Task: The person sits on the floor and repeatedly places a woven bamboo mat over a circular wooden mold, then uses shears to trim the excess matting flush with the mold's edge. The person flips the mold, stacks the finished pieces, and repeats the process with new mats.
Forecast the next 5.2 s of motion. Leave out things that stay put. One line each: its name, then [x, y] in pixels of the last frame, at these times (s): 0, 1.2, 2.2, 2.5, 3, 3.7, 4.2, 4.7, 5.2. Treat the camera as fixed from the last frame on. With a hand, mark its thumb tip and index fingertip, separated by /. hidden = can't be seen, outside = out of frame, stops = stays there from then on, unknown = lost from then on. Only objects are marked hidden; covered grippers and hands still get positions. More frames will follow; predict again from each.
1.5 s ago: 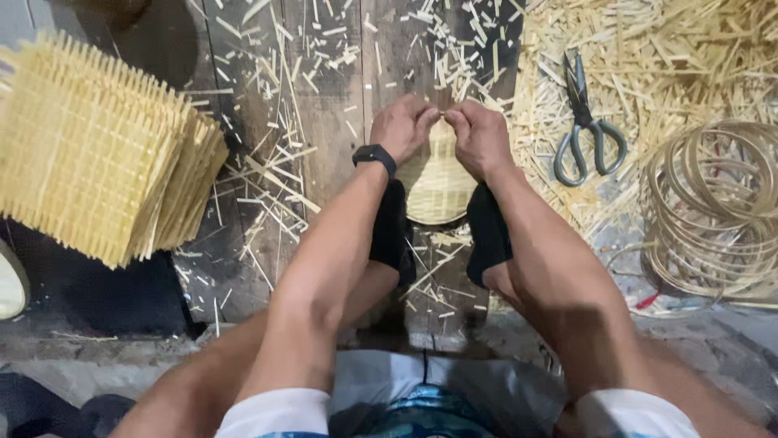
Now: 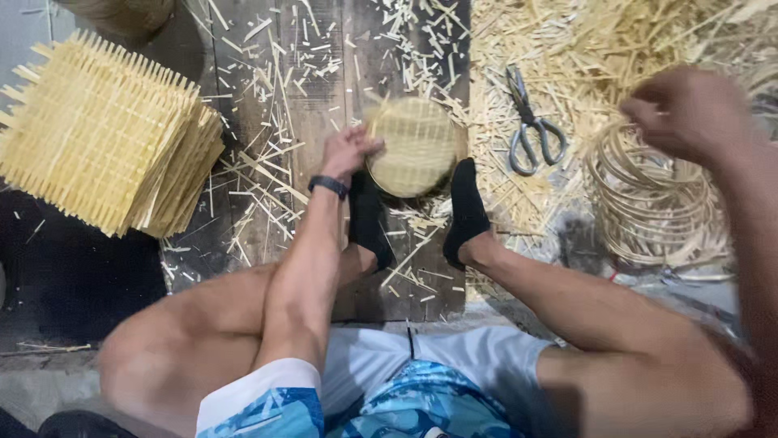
round woven bamboo tray: [411, 147] [422, 154] [421, 148] [423, 153] [426, 152] [427, 154] [425, 154] [421, 157] [418, 152]
metal shears: [528, 119] [528, 119] [493, 153] [485, 149] [489, 146] [477, 134] [479, 140] stops
left hand: [382, 139]/[372, 125] [365, 151]/[359, 139] [444, 176]/[415, 121] [439, 184]/[422, 126] [434, 190]/[433, 130] [436, 189]/[424, 126] [420, 191]/[435, 131] [428, 189]/[427, 129] [438, 177]/[408, 120]
right hand: [622, 109]/[633, 106] [405, 169]/[410, 128] [482, 169]/[508, 156] [488, 167]/[510, 162] [505, 162]/[517, 157] [485, 153]/[510, 141] [492, 157]/[512, 147] [491, 155]/[510, 153] [484, 162]/[512, 156]

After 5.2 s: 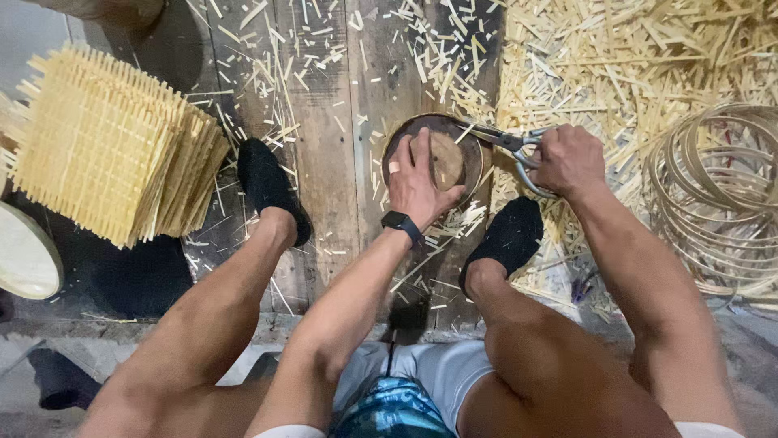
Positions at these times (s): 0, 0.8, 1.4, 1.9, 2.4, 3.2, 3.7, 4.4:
round dark wooden mold: [433, 163] [425, 160] [427, 161] [436, 168] [438, 167] [449, 182] [451, 182] [453, 163]
round woven bamboo tray: [433, 163] [425, 160] [427, 161] [436, 168] [438, 167] [449, 182] [451, 182] [453, 164]
metal shears: [512, 144] [506, 140] [500, 137] [498, 140] [508, 140] [567, 115] stops
left hand: [456, 191]/[422, 126] [448, 194]/[433, 126] [451, 197]/[446, 133] [430, 216]/[467, 161] [446, 218]/[466, 157] [451, 141]/[450, 131] [428, 138]/[426, 133] [410, 172]/[413, 172]
right hand: [516, 166]/[553, 159] [528, 156]/[545, 144] [507, 158]/[540, 143] [503, 160]/[539, 137] [515, 158]/[549, 143] [492, 165]/[498, 160] [494, 173]/[504, 169] [501, 185]/[496, 187]

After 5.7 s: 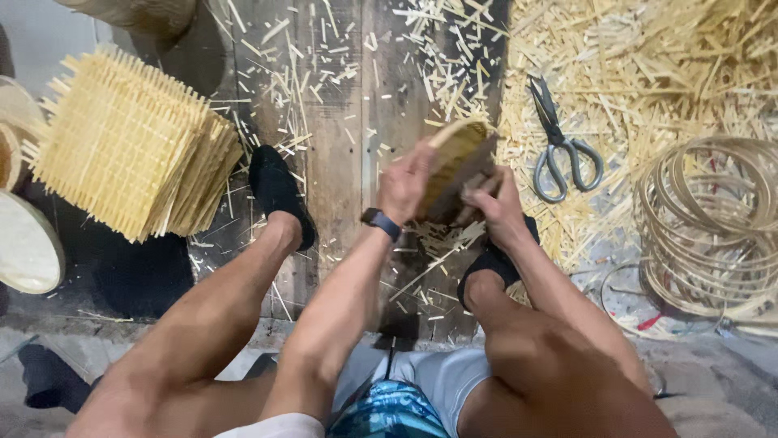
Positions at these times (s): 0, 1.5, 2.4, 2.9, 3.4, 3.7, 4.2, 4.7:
round dark wooden mold: [462, 180] [415, 161] stops
square woven bamboo mat: [115, 141] [115, 141] [124, 134] [123, 129] [123, 117] [99, 126] [120, 141] [29, 116]
left hand: [422, 154]/[424, 145] [200, 157]/[145, 123] [114, 199]/[101, 204] [110, 180]/[106, 188] [121, 167]/[121, 170] [72, 179]/[70, 182] [205, 204]/[168, 156] [115, 150]/[90, 101]
right hand: [472, 196]/[484, 175] [464, 180]/[465, 196] [470, 184]/[465, 190] [470, 182]/[465, 190] [472, 185]/[466, 192] [474, 182]/[467, 189] [478, 184]/[471, 188] [487, 170]/[478, 181]

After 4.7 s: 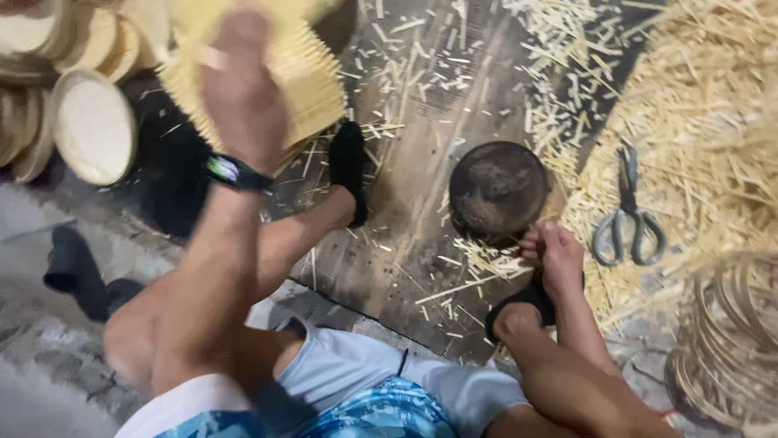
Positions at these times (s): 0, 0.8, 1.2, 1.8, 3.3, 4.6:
square woven bamboo mat: [249, 24] [502, 193] [498, 192] [526, 199] stops
thin bamboo hoop: hidden hidden hidden outside [582, 299] [561, 182]
left hand: [261, 80]/[269, 30] [455, 183]/[449, 180] [446, 181]/[433, 164] [445, 145]/[434, 129] [597, 167]/[584, 213] [505, 108]/[499, 139]
right hand: [550, 223]/[536, 229] [543, 210]/[556, 205] [652, 232]/[674, 232] outside [582, 220]/[621, 210] [665, 211]/[630, 213]

